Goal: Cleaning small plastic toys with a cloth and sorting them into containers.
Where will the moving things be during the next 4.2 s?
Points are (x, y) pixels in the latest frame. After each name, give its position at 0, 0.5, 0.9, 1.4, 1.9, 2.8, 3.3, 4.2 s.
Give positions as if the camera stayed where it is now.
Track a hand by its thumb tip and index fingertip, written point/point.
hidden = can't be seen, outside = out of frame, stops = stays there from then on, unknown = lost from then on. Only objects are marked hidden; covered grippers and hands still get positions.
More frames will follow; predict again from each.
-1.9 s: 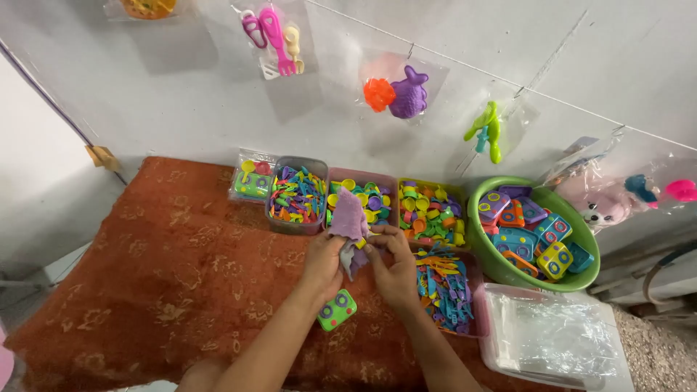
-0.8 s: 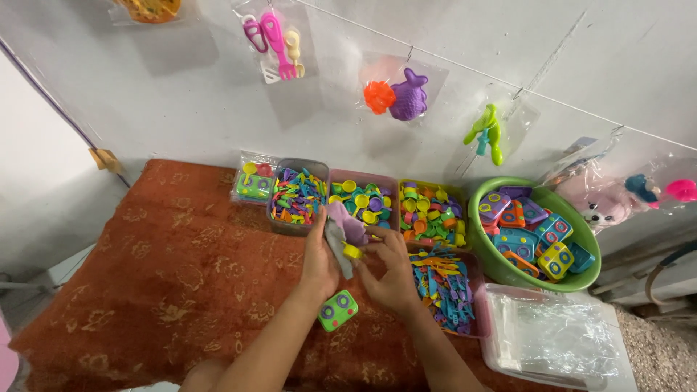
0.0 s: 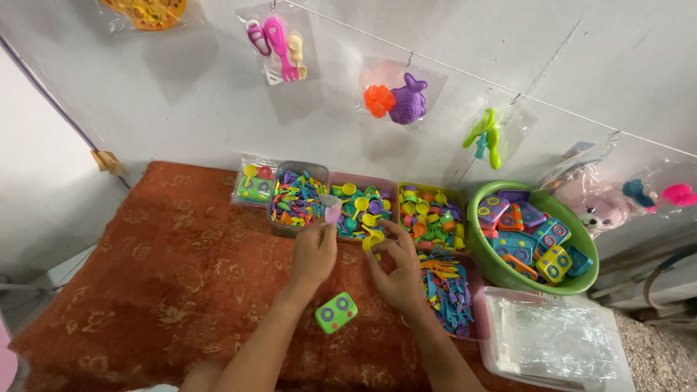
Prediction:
purple and grey cloth: (330, 210) (356, 237) (362, 249) (360, 238) (376, 258) (372, 256) (359, 251) (368, 251)
small yellow toy pot: (372, 242) (374, 233) (364, 230) (364, 226) hidden hidden hidden (366, 245)
left hand: (334, 220)/(341, 243) (350, 234)/(348, 236) (352, 236)/(352, 226) (361, 237)/(354, 221) (368, 236)/(367, 230) (371, 243)/(365, 232) (358, 239)/(360, 238) (357, 237)/(357, 236)
right hand: (367, 252)/(373, 254) (372, 246)/(374, 245) (393, 238)/(389, 221) (368, 253)/(370, 238) (370, 256)/(355, 243) (369, 256)/(364, 254) (373, 262)/(360, 250) (382, 246)/(370, 241)

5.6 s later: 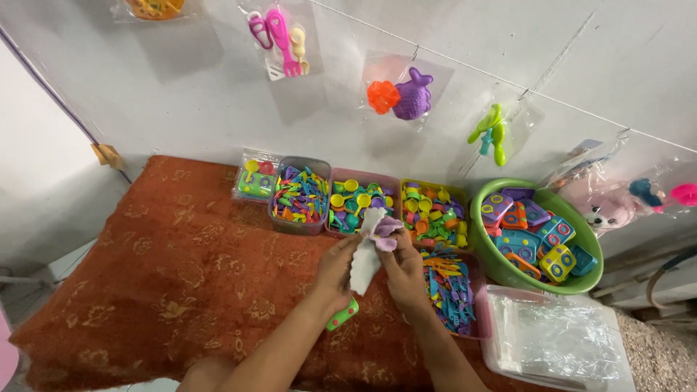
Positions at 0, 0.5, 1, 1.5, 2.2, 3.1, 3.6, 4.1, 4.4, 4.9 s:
purple and grey cloth: (371, 244) (367, 241) (376, 239) (367, 244) (371, 238) (368, 244) (359, 236) stops
left hand: (364, 238)/(365, 237) (368, 238)/(362, 231) (380, 243)/(373, 230) (365, 229)/(365, 241) (367, 232)/(370, 230) (370, 234)/(368, 234) (361, 234)/(357, 230) stops
right hand: (382, 246)/(373, 248) (373, 254)/(364, 232) (367, 249)/(368, 240) (381, 246)/(379, 247) (368, 256)/(364, 250) (386, 247)/(380, 242) (362, 252)/(375, 239) (358, 258)/(374, 236) (365, 253)/(376, 230) (352, 257)/(376, 234)

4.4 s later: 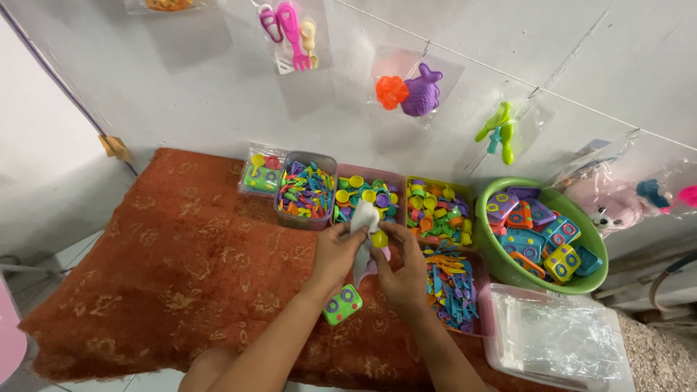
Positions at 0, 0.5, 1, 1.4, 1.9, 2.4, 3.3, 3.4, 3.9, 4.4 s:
purple and grey cloth: (365, 231) (362, 234) (364, 232) (364, 232) (361, 233) (377, 236) (364, 228) (361, 229) (386, 228) (365, 241)
left hand: (368, 231)/(366, 227) (366, 228)/(365, 227) (367, 226)/(364, 226) (370, 226)/(365, 226) (360, 224)/(358, 229) (373, 231)/(381, 231) (361, 227)/(366, 223) (365, 228)/(367, 219) (393, 247)/(386, 227) (379, 239)/(369, 224)
right hand: (371, 248)/(382, 226) (357, 252)/(382, 229) (363, 252)/(380, 229) (362, 252)/(383, 224) (364, 251)/(382, 221) (387, 240)/(393, 228) (381, 248)/(379, 226) (379, 244)/(383, 225) (402, 241)/(407, 225) (386, 251)/(384, 221)

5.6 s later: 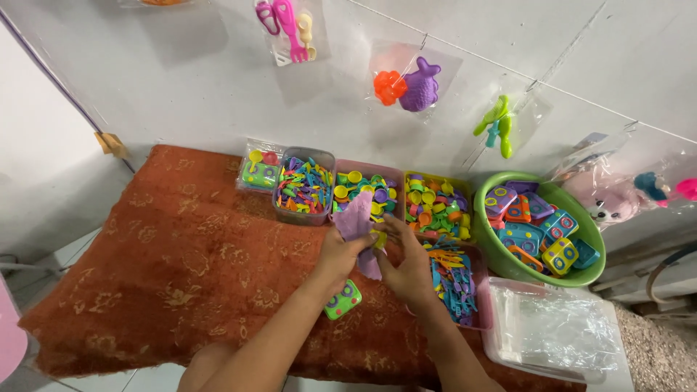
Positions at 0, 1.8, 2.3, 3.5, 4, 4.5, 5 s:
purple and grey cloth: (358, 229) (363, 228) (366, 227) (376, 232) (359, 227) stops
left hand: (379, 240)/(371, 230) (381, 236)/(370, 221) (387, 238)/(376, 225) (379, 240)/(382, 227) (372, 233)/(374, 227) (374, 240)/(378, 233) (369, 227)/(364, 231)

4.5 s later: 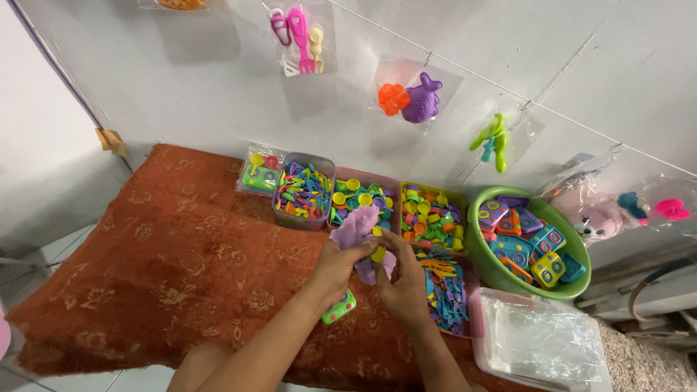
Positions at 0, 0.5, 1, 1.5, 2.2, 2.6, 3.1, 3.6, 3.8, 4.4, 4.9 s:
purple and grey cloth: (358, 236) (357, 237) (366, 242) (367, 251) (367, 246) (364, 240) (375, 259) (375, 242) (366, 240) (365, 246) (367, 246)
small yellow toy pot: (377, 253) (384, 249) (391, 248) (386, 247) (387, 252) (376, 255) (386, 249) (385, 253) (379, 246) (378, 246) (380, 252)
left hand: (372, 247)/(375, 240) (366, 234)/(361, 238) (368, 238)/(373, 245) (340, 223)/(373, 230) (356, 237)/(367, 245) (359, 237)/(369, 252) (385, 245)/(381, 267) (386, 254)/(387, 250) (378, 245)/(377, 249) (377, 250)/(375, 254) (373, 247)/(372, 258)
right hand: (379, 271)/(385, 233) (379, 258)/(387, 238) (377, 250)/(396, 236) (377, 252)/(392, 243) (377, 255)/(391, 250) (366, 262)/(373, 244) (381, 254)/(391, 245) (377, 256)/(388, 244) stops

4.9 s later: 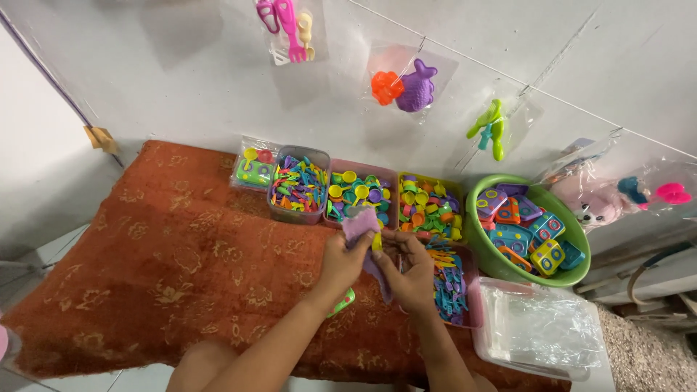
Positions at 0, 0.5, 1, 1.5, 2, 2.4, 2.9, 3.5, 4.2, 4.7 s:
purple and grey cloth: (364, 236) (367, 238) (363, 223) (326, 213) (347, 222) (364, 238) (307, 209) (308, 206) (364, 250) (376, 242)
small yellow toy pot: (377, 243) (379, 242) (382, 233) (352, 259) (353, 261) (355, 264) stops
small teal toy pan: hidden hidden hidden hidden hidden hidden hidden (375, 196) (388, 237) (401, 225)
left hand: (370, 237)/(369, 248) (378, 241)/(374, 250) (369, 228)/(371, 232) (308, 192)/(314, 199) (364, 235)/(367, 240) (345, 212)/(354, 218) (283, 192)/(294, 191) (284, 192)/(296, 191) (373, 212)/(371, 226) (343, 219)/(342, 229)
right hand: (372, 251)/(380, 234) (381, 243)/(383, 237) (385, 239)/(386, 232) (346, 272)/(345, 268) (353, 254)/(354, 235) (358, 246)/(359, 231) (356, 211)/(355, 204) (366, 195)/(372, 194) (389, 233)/(389, 220) (402, 223)/(406, 210)

